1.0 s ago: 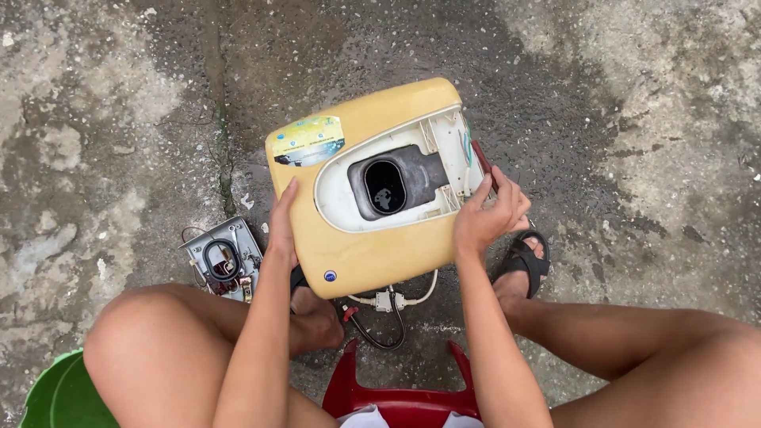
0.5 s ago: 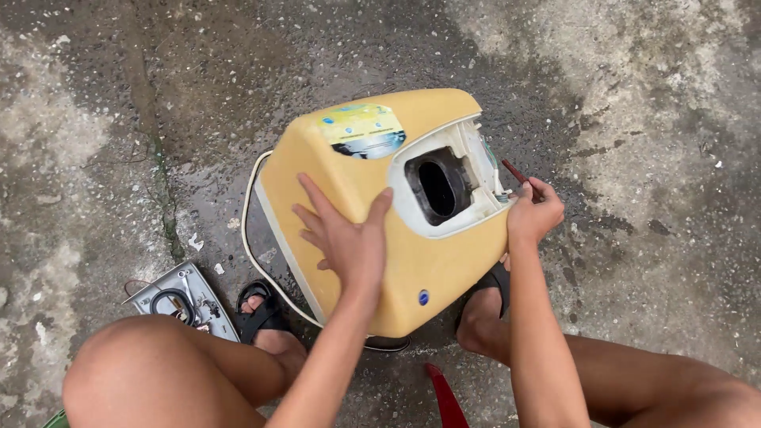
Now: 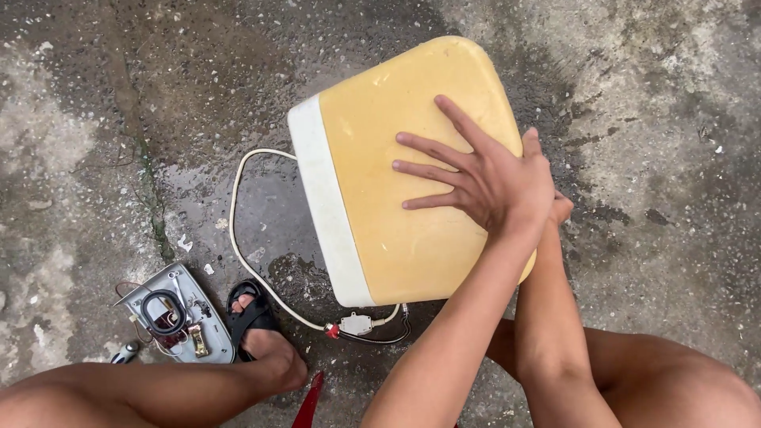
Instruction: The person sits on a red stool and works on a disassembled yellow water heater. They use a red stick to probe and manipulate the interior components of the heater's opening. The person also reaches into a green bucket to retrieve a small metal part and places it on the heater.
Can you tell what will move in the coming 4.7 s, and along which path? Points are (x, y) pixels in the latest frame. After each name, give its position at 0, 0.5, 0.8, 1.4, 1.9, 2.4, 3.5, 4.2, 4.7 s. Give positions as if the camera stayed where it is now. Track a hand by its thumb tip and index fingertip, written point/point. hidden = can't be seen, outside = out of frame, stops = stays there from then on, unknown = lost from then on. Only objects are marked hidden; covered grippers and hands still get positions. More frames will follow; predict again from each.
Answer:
yellow water heater: (410, 176) (396, 190) (367, 209) (317, 226) (338, 212) (314, 228) (324, 258) (347, 281) (353, 277)
red stick: (513, 183) (520, 191) (500, 186) (455, 192) (447, 185) (431, 184) (454, 233) (483, 262) (483, 267)
left hand: (529, 136)/(432, 105) (458, 163)/(362, 137) (330, 193)/(251, 173) (243, 242)/(196, 220) (171, 288)/(168, 287) (314, 265)/(321, 253) (382, 338)/(333, 310) (423, 365)/(373, 336) (422, 366)/(380, 340)
right hand: (531, 184)/(532, 181) (527, 203)/(528, 196) (509, 196)/(513, 194) (468, 205)/(470, 198) (462, 196)/(461, 188) (449, 195)/(446, 186) (465, 247)/(466, 244) (497, 272)/(497, 275) (499, 275)/(501, 279)

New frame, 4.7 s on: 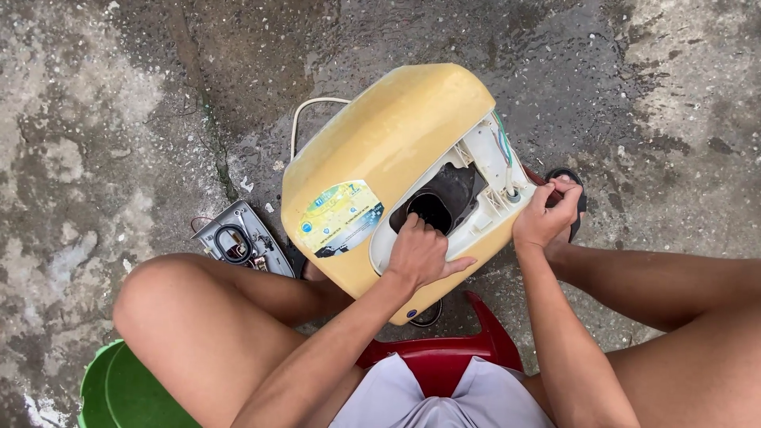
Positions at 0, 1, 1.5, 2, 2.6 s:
yellow water heater: (407, 190) (405, 189) (421, 191) (438, 207) (462, 219)
red stick: (535, 177) (537, 176) (537, 140) (598, 162) (597, 156)
left hand: (476, 264)/(434, 247) (481, 262)/(440, 251) (520, 237)/(471, 235) (564, 247)/(540, 253) (570, 246)/(538, 252)
right hand: (552, 183)/(553, 188) (551, 178)/(552, 183) (555, 138)/(560, 142) (592, 156)/(597, 158) (610, 162)/(613, 165)

